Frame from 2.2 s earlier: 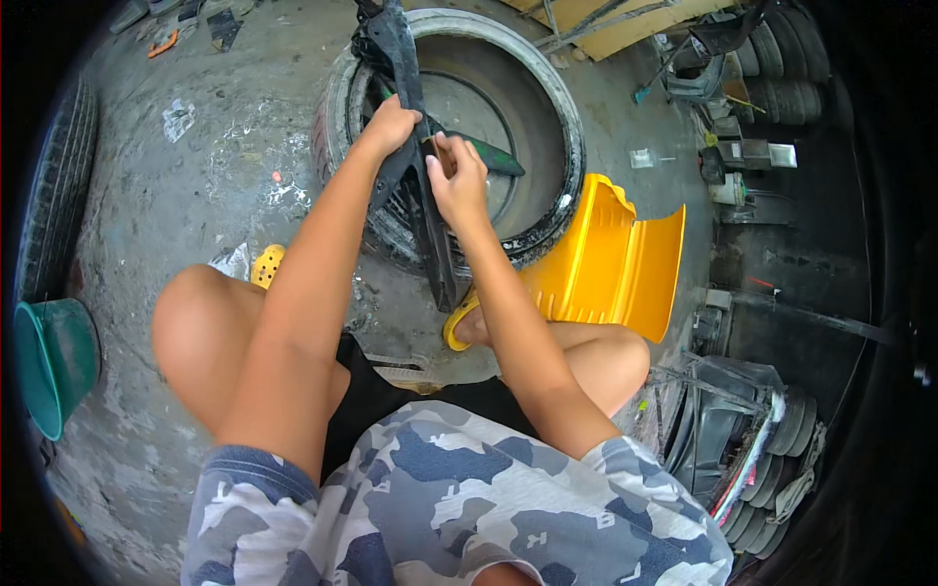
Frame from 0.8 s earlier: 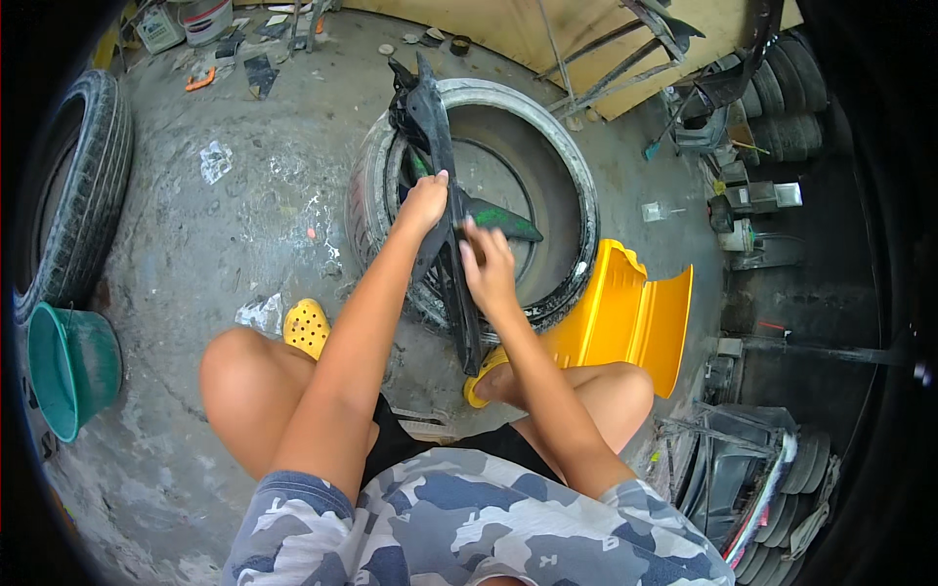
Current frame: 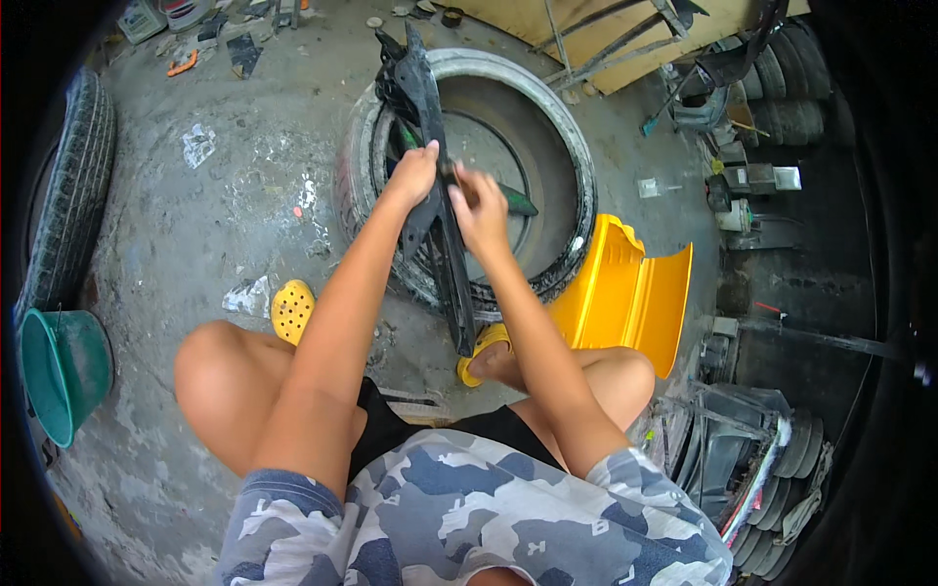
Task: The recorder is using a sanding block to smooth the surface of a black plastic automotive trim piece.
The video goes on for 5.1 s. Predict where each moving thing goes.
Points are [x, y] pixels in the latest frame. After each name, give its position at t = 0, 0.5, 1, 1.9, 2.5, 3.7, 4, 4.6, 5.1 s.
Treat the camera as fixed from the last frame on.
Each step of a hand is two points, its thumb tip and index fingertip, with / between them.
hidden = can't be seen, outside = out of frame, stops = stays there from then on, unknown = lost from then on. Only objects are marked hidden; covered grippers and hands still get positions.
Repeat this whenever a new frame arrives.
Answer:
long black plastic trim piece: [437, 190] [432, 191] [441, 191] [439, 192] [442, 192] [430, 189] [382, 184] [348, 125] [420, 190]
tan sanding block: [459, 183] [464, 234] [467, 208] [467, 218] [469, 203] [457, 164] hidden hidden hidden
black sandpaper sheet: [457, 183] [465, 240] [467, 212] [467, 222] [470, 209] [455, 166] hidden hidden hidden
left hand: [436, 140]/[435, 157] [428, 138]/[429, 154] [439, 135]/[434, 156] [433, 138]/[433, 158] [435, 138]/[437, 152] [431, 136]/[437, 140] [392, 121]/[392, 138] [370, 99]/[366, 118] [423, 137]/[411, 142]
right hand: [455, 198]/[460, 176] [459, 242]/[463, 219] [463, 216]/[465, 195] [461, 224]/[465, 200] [462, 211]/[465, 190] [449, 172]/[458, 151] [432, 222]/[440, 202] [406, 181]/[410, 163] [455, 251]/[460, 228]

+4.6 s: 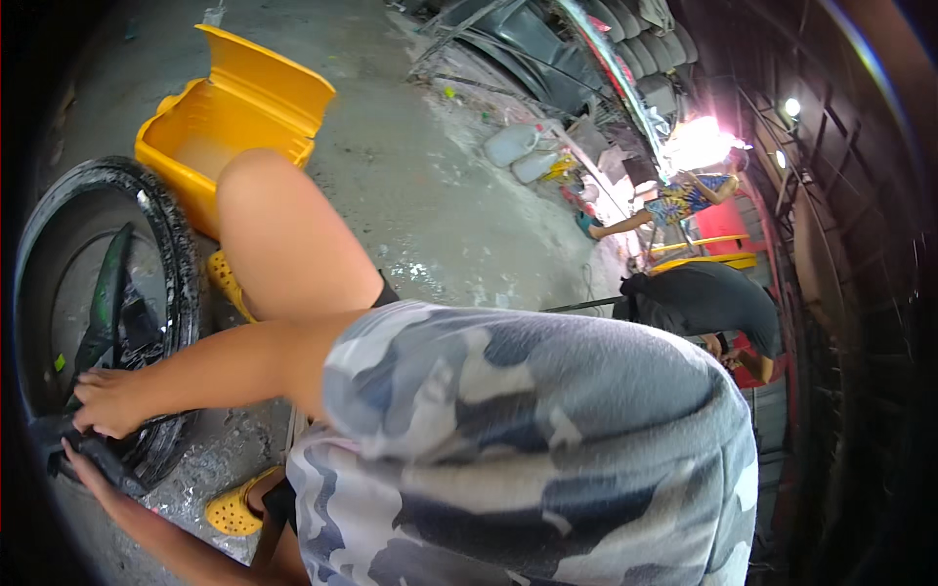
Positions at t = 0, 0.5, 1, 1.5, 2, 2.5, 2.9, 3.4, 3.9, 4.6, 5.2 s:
long black plastic trim piece: [85, 447] [110, 393] [102, 372] [99, 386] [108, 393] [105, 401] [107, 403] [107, 401] [103, 397] [102, 410] [122, 416]
tan sanding block: hidden hidden [101, 374] [85, 391] [107, 395] [103, 393] [96, 405] [117, 389] [113, 387] [102, 326] [159, 344]
black sandpaper sheet: hidden hidden [104, 374] [88, 390] [111, 394] [108, 392] [99, 404] [121, 387] [118, 385] [94, 332] [177, 355]
left hand: [62, 431]/[76, 425] [69, 404]/[78, 400] [59, 391]/[70, 375] [60, 406]/[71, 384] [68, 417]/[83, 392] [69, 421]/[85, 397] [72, 424]/[84, 401] [70, 424]/[84, 399] [69, 422]/[83, 400] [78, 431]/[90, 433] [100, 444]/[111, 449]
right hand: [101, 437]/[88, 435] [139, 398]/[118, 398] [107, 377]/[88, 380] [92, 392]/[74, 395] [114, 400]/[92, 399] [108, 399]/[84, 397] [104, 411]/[83, 410] [117, 394]/[94, 394] [122, 388]/[101, 392] [73, 333]/[65, 323] [175, 353]/[139, 343]

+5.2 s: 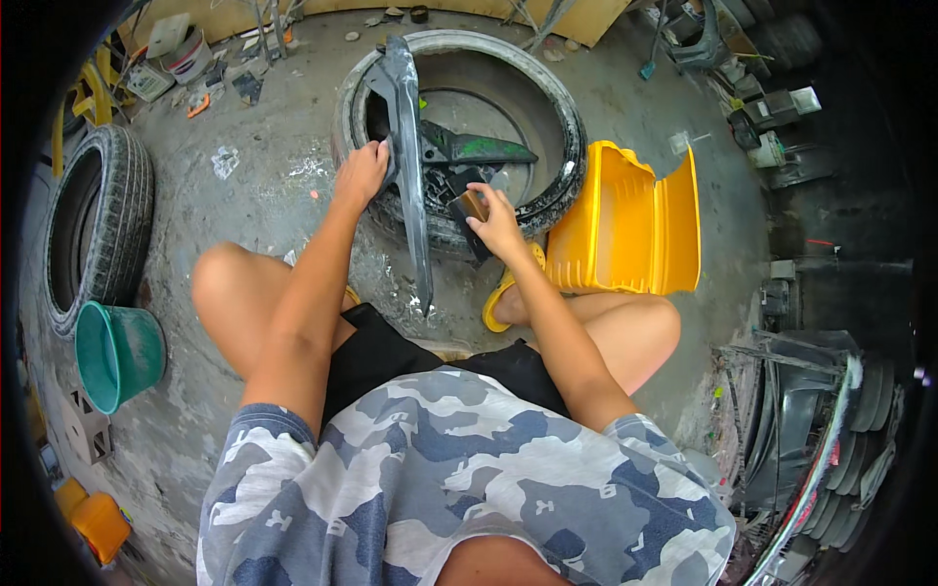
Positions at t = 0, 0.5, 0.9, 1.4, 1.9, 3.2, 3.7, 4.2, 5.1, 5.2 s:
long black plastic trim piece: [409, 168] [417, 169] [414, 168] [414, 169] [411, 171] [412, 165] [421, 164] [420, 157] [431, 156] [424, 165]
tan sanding block: [473, 205] [499, 214] [477, 206] [478, 215] [473, 212] [469, 209] [476, 212] [434, 164] [437, 129] [444, 177]
black sandpaper sheet: [467, 223] [476, 218] [482, 226] [481, 228] [480, 216] [472, 213] [476, 217] [438, 169] [438, 132] [445, 179]
left hand: [387, 142]/[377, 154] [415, 154]/[405, 138] [399, 149]/[381, 144] [395, 149]/[381, 148] [393, 150]/[379, 148] [392, 148]/[382, 163] [405, 143]/[409, 166] [410, 136]/[414, 158] [419, 134]/[412, 156] [412, 141]/[406, 160]
right hand: [468, 221]/[471, 185] [491, 202]/[507, 179] [486, 218]/[469, 198] [486, 225]/[466, 207] [482, 223]/[460, 204] [468, 231]/[463, 205] [470, 224]/[462, 204] [437, 177]/[425, 153] [435, 134]/[427, 121] [434, 179]/[428, 166]

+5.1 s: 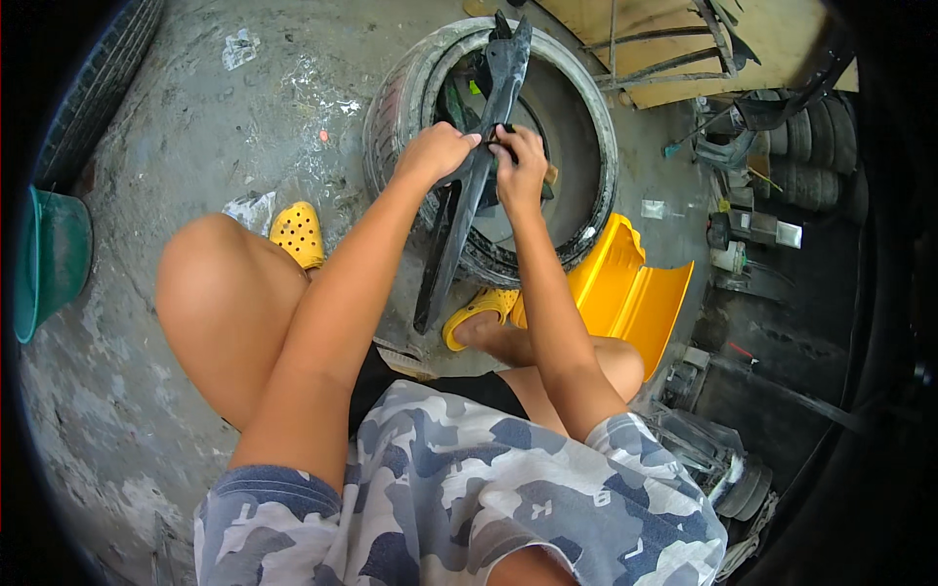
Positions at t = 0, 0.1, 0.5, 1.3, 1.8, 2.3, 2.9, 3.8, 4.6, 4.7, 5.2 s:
long black plastic trim piece: [476, 164] [465, 169] [465, 171] [482, 165] [481, 144] [501, 156] [430, 151] [442, 186] [445, 213] [452, 221] [452, 221]
tan sanding block: [503, 145] [487, 199] [486, 202] [545, 84] [628, 279] hidden hidden [609, 207] [469, 246] [483, 246] [569, 233]
black sandpaper sheet: [503, 148] [487, 202] [486, 205] [545, 85] [627, 281] hidden hidden [608, 204] [479, 217] [498, 199] [564, 149]
left hand: [479, 137]/[454, 152] [468, 140]/[445, 152] [466, 143]/[445, 156] [483, 137]/[462, 151] [462, 133]/[425, 149] [503, 129]/[461, 110] [456, 145]/[438, 121] [488, 138]/[473, 119] [481, 128]/[478, 112] [509, 163]/[510, 150] [560, 144]/[560, 128]
right hand: [497, 147]/[499, 131] [475, 195]/[478, 180] [477, 199]/[476, 183] [533, 84]/[539, 72] [618, 272]/[623, 269] [529, 297]/[535, 296] [515, 286]/[518, 285] [603, 215]/[605, 198] [468, 205]/[473, 195] [504, 187]/[498, 179] [574, 222]/[571, 198]

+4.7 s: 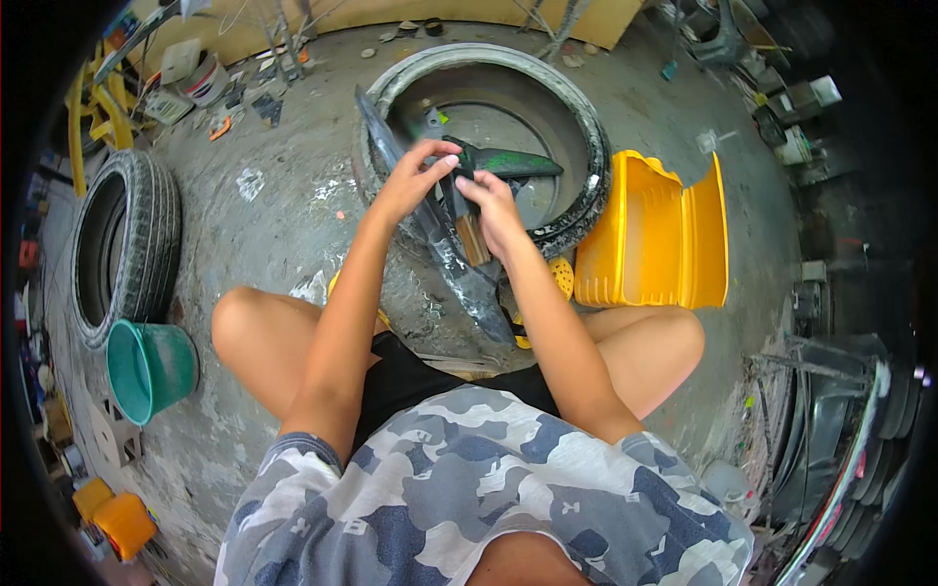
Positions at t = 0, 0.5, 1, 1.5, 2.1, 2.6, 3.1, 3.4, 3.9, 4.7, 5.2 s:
tan sanding block: [471, 237] [556, 188] [612, 261] [626, 261] hidden hidden hidden hidden hidden hidden hidden
black sandpaper sheet: [460, 193] [482, 121] [387, 142] [363, 131] [336, 108] [341, 112] [370, 87] [404, 113] [428, 122] [455, 78] [451, 72]
narrow dark brown sanding stick: hidden hidden hidden hidden hidden [478, 242] [536, 165] [523, 122] [462, 103] [474, 82] [475, 79]
left hand: [446, 161]/[446, 150] [471, 120]/[468, 108] [382, 131]/[378, 123] [361, 122]/[358, 110] [309, 87]/[302, 68] [358, 71]/[351, 64] [358, 66]/[352, 54] [399, 97]/[390, 84] [409, 102]/[412, 102] [447, 71]/[456, 52] [453, 67]/[463, 55]
right hand: [456, 182]/[454, 177] [548, 175]/[542, 156] [609, 244]/[614, 244] [591, 230]/[583, 234] [604, 173]/[598, 185] [511, 222]/[521, 204] [540, 155]/[541, 137] [553, 110]/[553, 113] [492, 139]/[487, 99] [482, 130]/[486, 82] [494, 101]/[484, 83]

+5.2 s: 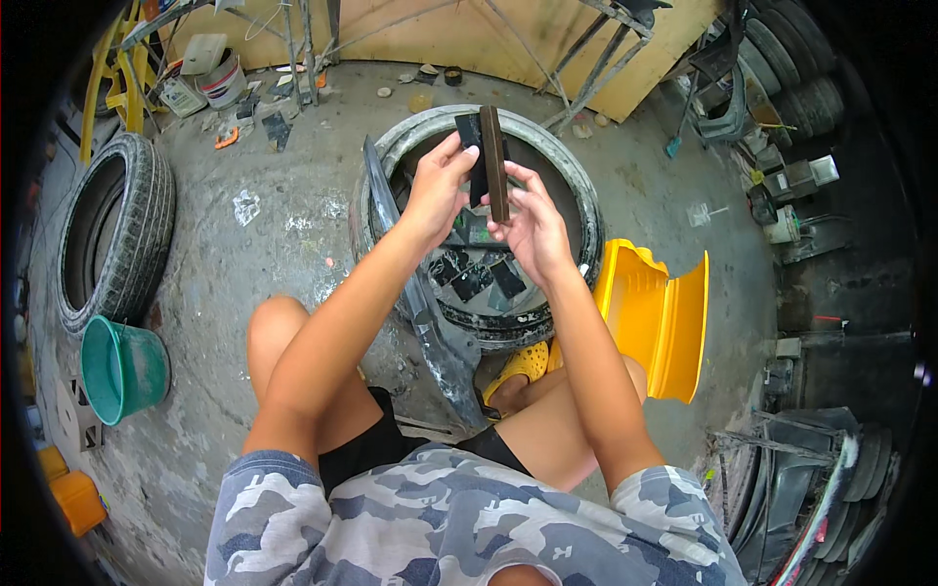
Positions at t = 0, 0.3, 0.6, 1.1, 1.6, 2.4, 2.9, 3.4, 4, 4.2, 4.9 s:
long black plastic trim piece: [422, 300] [422, 300] [422, 300] [422, 300] [422, 300] [422, 300] [422, 300] [419, 289] [432, 279] [426, 280] [378, 283]
black sandpaper sheet: [472, 154] [470, 156] [468, 153] [490, 156] [506, 172] [507, 172] [499, 174] [468, 257] [476, 333] [471, 323] [458, 322]
narrow dark brown sanding stick: [494, 164] [494, 163] [485, 161] [498, 162] [512, 175] [512, 175] [504, 176] [472, 261] [478, 337] [472, 329] [458, 329]
left hand: [475, 149]/[487, 136] [472, 156]/[480, 138] [475, 154]/[472, 128] [491, 165]/[496, 133] [503, 176]/[511, 148] [493, 178]/[515, 144] [488, 176]/[494, 143] [398, 185]/[370, 183] [411, 180]/[383, 192] [412, 178]/[381, 184] [370, 181]/[317, 180]
right hand: [508, 193]/[502, 169] [496, 199]/[501, 168] [499, 200]/[500, 162] [505, 205]/[515, 156] [510, 204]/[526, 156] [517, 195]/[529, 153] [484, 185]/[505, 156] [458, 250]/[463, 231] [457, 327]/[465, 309] [470, 324]/[478, 306] [457, 314]/[461, 299]

